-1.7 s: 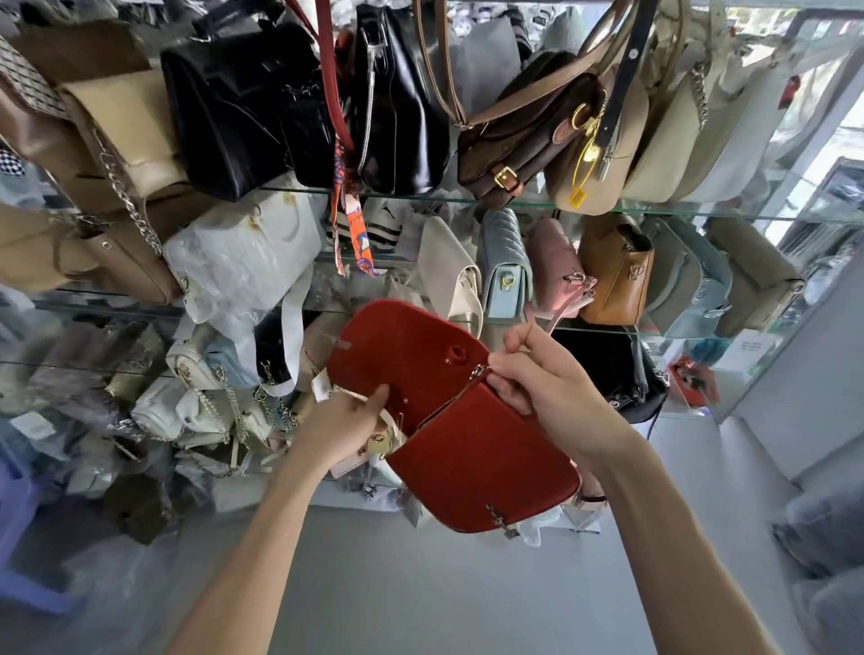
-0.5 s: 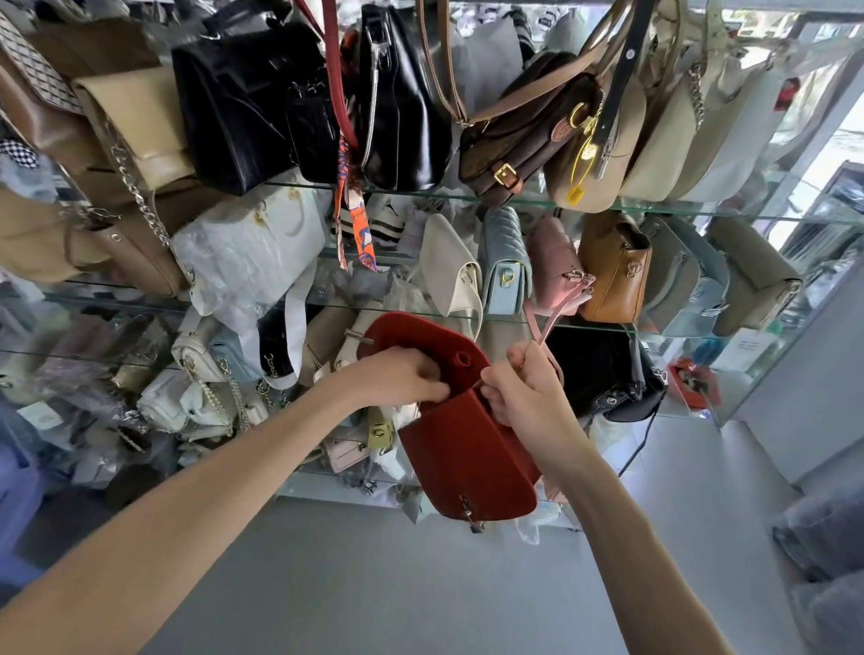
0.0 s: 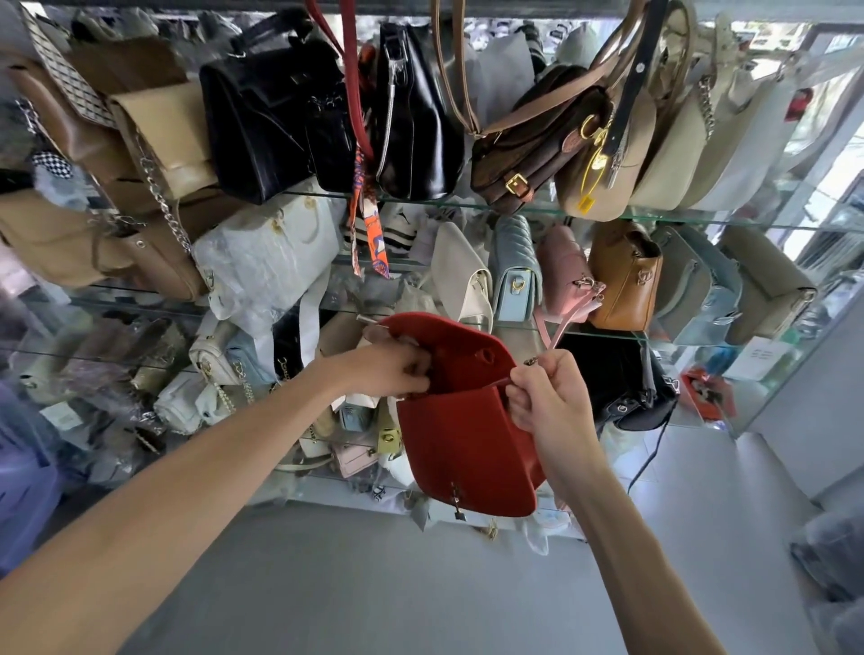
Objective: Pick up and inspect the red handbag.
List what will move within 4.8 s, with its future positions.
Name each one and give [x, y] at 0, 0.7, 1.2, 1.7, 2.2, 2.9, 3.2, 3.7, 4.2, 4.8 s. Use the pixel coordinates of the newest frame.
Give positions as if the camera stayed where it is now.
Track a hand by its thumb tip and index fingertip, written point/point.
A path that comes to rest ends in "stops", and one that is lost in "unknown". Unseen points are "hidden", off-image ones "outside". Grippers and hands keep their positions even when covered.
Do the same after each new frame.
red leather handbag: [462, 423] [473, 444] [459, 441] [476, 429] [492, 356] [471, 319] [467, 324] [456, 300] stops
left hand: [422, 383]/[410, 387] [441, 394]/[452, 403] [424, 395]/[425, 397] [425, 372]/[433, 369] [434, 357]/[441, 336] [405, 325]/[418, 293] [433, 300]/[426, 291] [428, 307]/[416, 268] [435, 310]/[427, 270] [439, 314]/[427, 267]
right hand: [514, 372]/[539, 371] [518, 402]/[544, 406] [497, 405]/[527, 411] [559, 374]/[593, 389] [605, 318]/[625, 341] [497, 324]/[564, 264] [490, 332]/[546, 263] [479, 386]/[519, 264] [472, 377]/[507, 264] [473, 335]/[522, 244]

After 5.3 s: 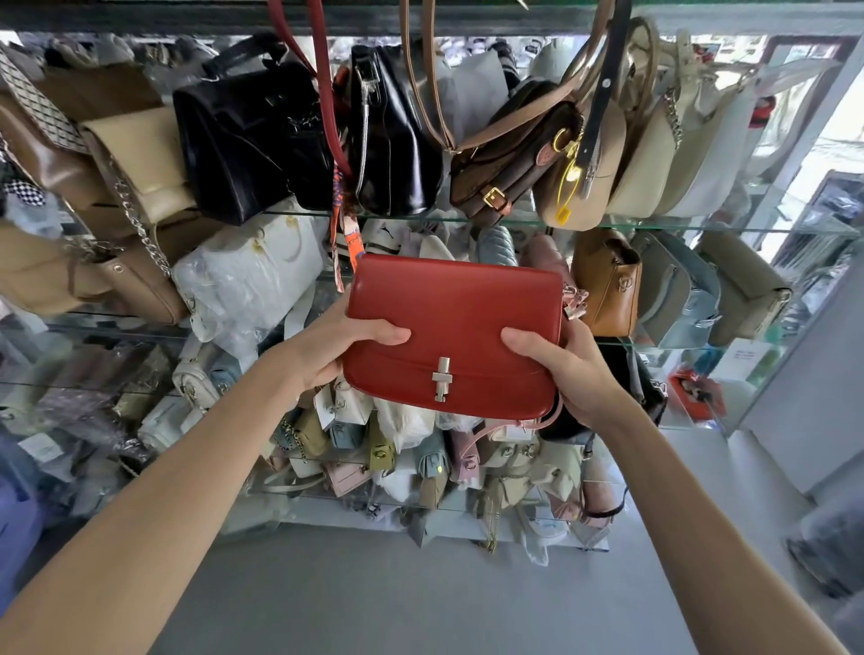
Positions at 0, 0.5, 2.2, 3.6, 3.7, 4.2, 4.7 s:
red leather handbag: [452, 335] [464, 347] [452, 400] [432, 286] [429, 290] [402, 297] [404, 306]
left hand: [412, 346]/[406, 293] [417, 350]/[409, 310] [418, 339]/[481, 319] [370, 298]/[378, 243] [367, 301]/[375, 245] [347, 313]/[349, 250] [346, 306]/[356, 252]
right hand: [503, 339]/[504, 315] [522, 328]/[517, 316] [511, 369]/[469, 359] [501, 335]/[511, 282] [504, 339]/[509, 288] [520, 286]/[529, 281] [465, 355]/[476, 294]

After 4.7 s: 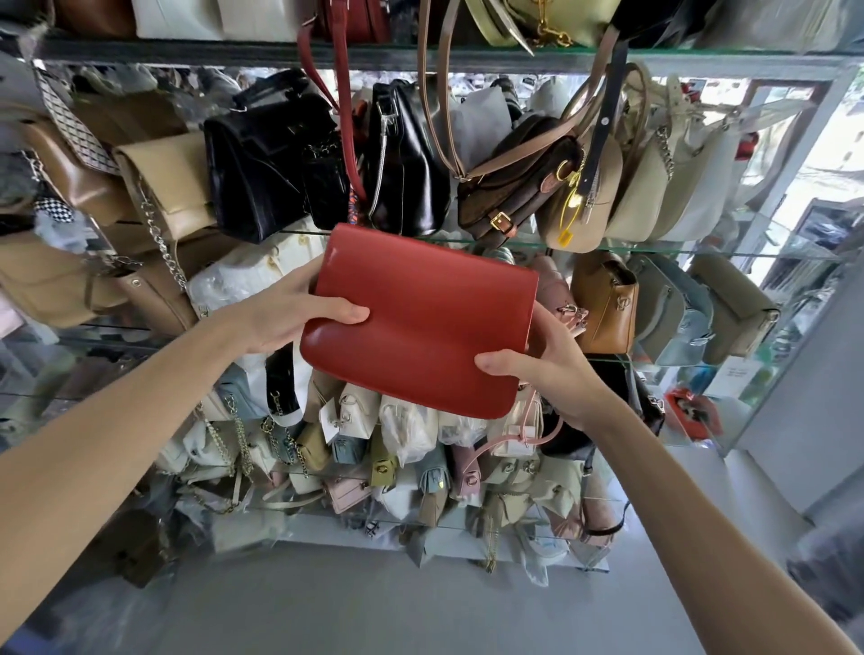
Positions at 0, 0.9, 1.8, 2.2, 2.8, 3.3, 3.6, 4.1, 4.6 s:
red leather handbag: [420, 321] [429, 331] [402, 333] [388, 352] [348, 337] [377, 304] [390, 300] [413, 298] [410, 296]
left hand: [366, 321]/[375, 270] [439, 320]/[433, 318] [380, 323]/[422, 286] [367, 337]/[413, 308] [361, 320]/[358, 280] [391, 289]/[370, 247] [409, 281]/[394, 278] [436, 282]/[418, 279] [433, 281]/[412, 255]
right hand: [477, 368]/[487, 311] [409, 397]/[441, 335] [451, 335]/[466, 315] [430, 358]/[449, 336] [360, 345]/[376, 335] [377, 347]/[399, 297] [387, 334]/[408, 287] [407, 329]/[430, 289] [407, 327]/[419, 295]

